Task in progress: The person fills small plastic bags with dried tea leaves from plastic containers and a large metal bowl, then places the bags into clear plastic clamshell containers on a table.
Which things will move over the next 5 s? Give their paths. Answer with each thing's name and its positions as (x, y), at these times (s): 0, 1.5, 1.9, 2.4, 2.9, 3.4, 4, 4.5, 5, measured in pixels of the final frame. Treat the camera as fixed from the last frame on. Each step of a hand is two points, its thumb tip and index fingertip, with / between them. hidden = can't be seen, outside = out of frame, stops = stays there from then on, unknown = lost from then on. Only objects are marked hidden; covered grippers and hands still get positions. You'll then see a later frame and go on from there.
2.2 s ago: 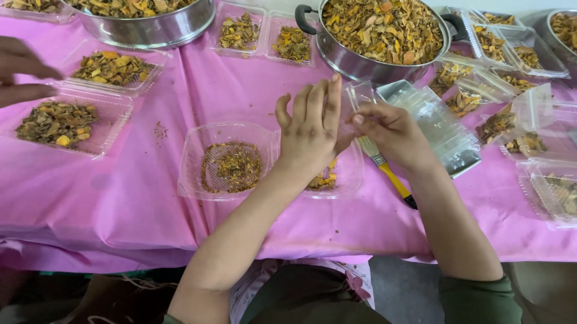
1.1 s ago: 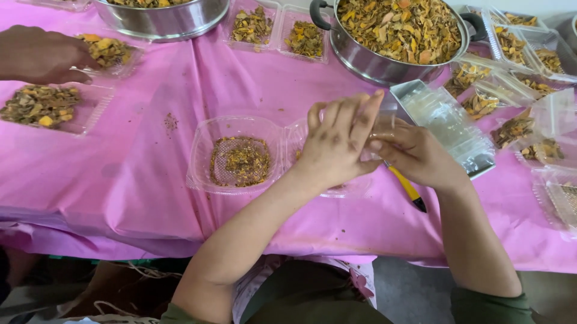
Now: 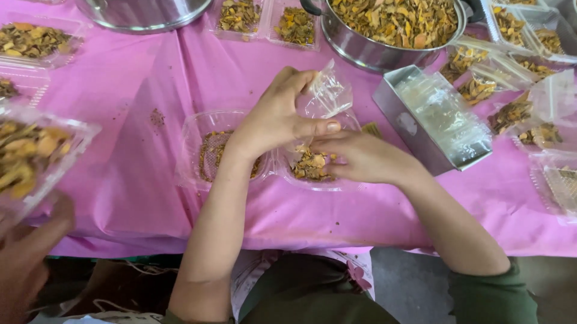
small clear zip bag: (325, 97) (333, 121) (333, 115) (334, 96) (318, 97) (324, 106) (328, 120) (332, 109) (315, 99)
left hand: (341, 128)/(316, 78) (329, 152)/(325, 99) (336, 148)/(326, 91) (345, 130)/(322, 74) (330, 119)/(332, 72) (333, 143)/(317, 87) (327, 152)/(321, 94) (348, 137)/(335, 92) (329, 116)/(322, 74)
right hand: (325, 170)/(311, 151) (354, 121)/(357, 109) (347, 120)/(350, 99) (347, 80)/(335, 74) (383, 104)/(365, 109) (326, 179)/(317, 171) (356, 129)/(347, 110) (364, 89)/(359, 70) (304, 180)/(292, 156)

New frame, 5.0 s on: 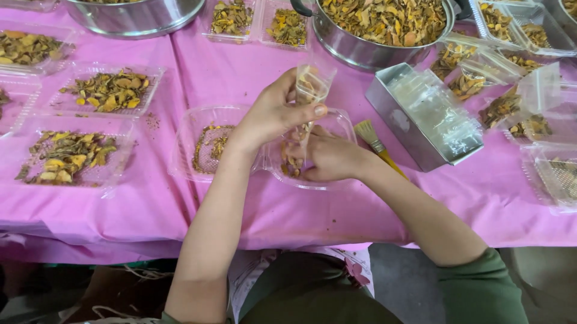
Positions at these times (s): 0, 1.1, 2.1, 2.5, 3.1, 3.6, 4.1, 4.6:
small clear zip bag: (309, 99) (330, 107) (312, 104) (312, 102) (328, 110) (332, 104) (322, 102) (339, 100)
left hand: (324, 115)/(315, 74) (339, 136)/(322, 85) (331, 123)/(317, 86) (332, 127)/(311, 83) (335, 139)/(324, 87) (352, 130)/(340, 96) (338, 125)/(309, 64) (346, 130)/(346, 91)
right hand: (301, 180)/(288, 157) (345, 109)/(344, 87) (329, 183)/(315, 163) (333, 168)/(327, 164) (346, 112)/(344, 85) (361, 77)/(351, 69) (331, 115)/(333, 92) (365, 101)/(360, 94)

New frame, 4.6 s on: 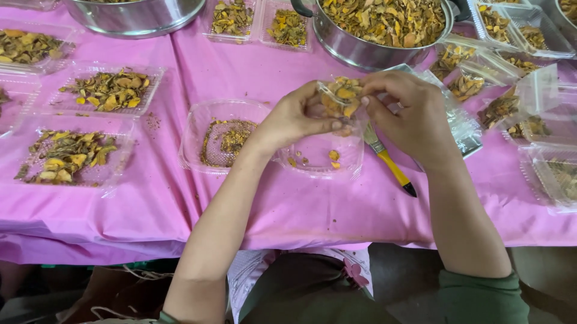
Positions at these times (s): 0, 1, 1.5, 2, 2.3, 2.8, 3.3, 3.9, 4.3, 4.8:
small clear zip bag: (341, 99) (343, 132) (336, 128) (332, 149) (329, 147) (331, 141) (339, 121) (335, 126) (523, 117) (450, 113)
left hand: (347, 130)/(347, 90) (326, 133)/(352, 90) (347, 138)/(359, 107) (345, 99)/(352, 124) (344, 105)/(360, 108) (345, 113)/(351, 113) (338, 104)/(340, 107) (332, 104)/(339, 104) (295, 76)/(304, 83) (329, 96)/(326, 101)
right hand: (366, 100)/(361, 94) (370, 129)/(355, 100) (350, 138)/(337, 106) (340, 152)/(334, 133) (341, 159)/(338, 139) (342, 160)/(343, 146) (339, 132)/(336, 95) (340, 123)/(340, 81) (450, 92)/(449, 79) unknown

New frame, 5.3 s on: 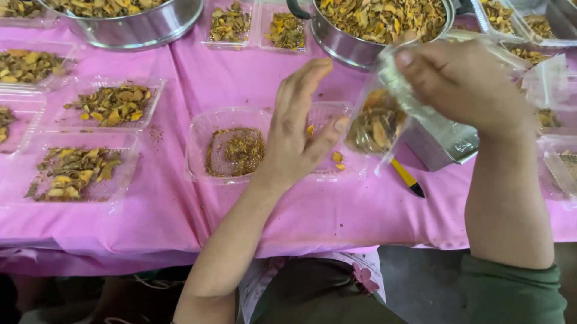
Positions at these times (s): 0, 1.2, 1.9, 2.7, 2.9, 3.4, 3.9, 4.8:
small clear zip bag: (380, 112) (338, 103) (343, 119) (323, 98) (333, 103) (308, 94) (292, 85) (303, 88)
left hand: (341, 117)/(330, 70) (346, 129)/(311, 65) (327, 128)/(336, 76) (333, 119)/(305, 71) (331, 115)/(313, 74) (313, 101)/(291, 66) (309, 102)/(279, 64) (316, 110)/(286, 61)
right hand: (403, 57)/(429, 90) (358, 89)/(361, 110) (351, 135)/(338, 112) (341, 109)/(337, 100) (327, 122)/(328, 104) (363, 91)/(345, 94) (300, 161)/(299, 159) (315, 150)/(309, 146)

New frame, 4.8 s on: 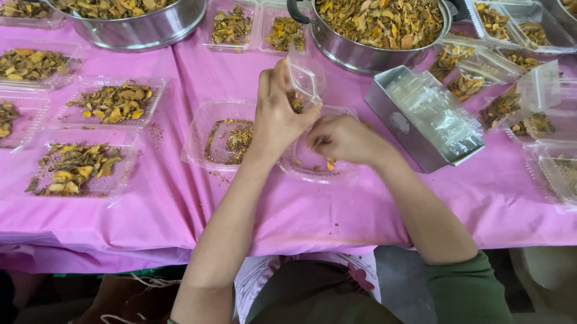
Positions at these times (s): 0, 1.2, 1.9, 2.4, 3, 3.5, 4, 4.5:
small clear zip bag: (302, 88) (310, 96) (309, 94) (326, 106) (305, 93) (304, 93) (309, 99) (322, 103)
left hand: (315, 111)/(286, 62) (329, 115)/(308, 79) (329, 114)/(299, 76) (334, 130)/(317, 83) (325, 107)/(289, 71) (323, 107)/(288, 70) (324, 114)/(298, 72) (333, 121)/(307, 75)
right hand: (313, 151)/(307, 146) (361, 105)/(350, 101) (333, 169)/(331, 168) (348, 96)/(344, 88) (338, 167)/(307, 159) (306, 179)/(295, 181) (340, 112)/(336, 112) (348, 84)/(331, 81)

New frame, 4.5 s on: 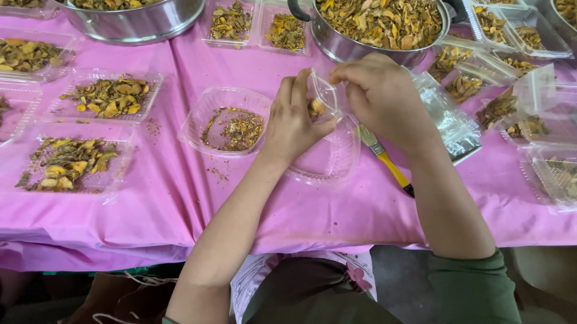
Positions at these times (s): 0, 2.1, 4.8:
small clear zip bag: (322, 99) (497, 140) (493, 148)
ribbed clear plastic clamshell tray: (553, 165) hidden (560, 82)
left hand: (332, 118)/(307, 70) (234, 57)/(228, 50) (283, 124)/(262, 84)
right hand: (350, 80)/(332, 76) (529, 131)/(529, 128) outside

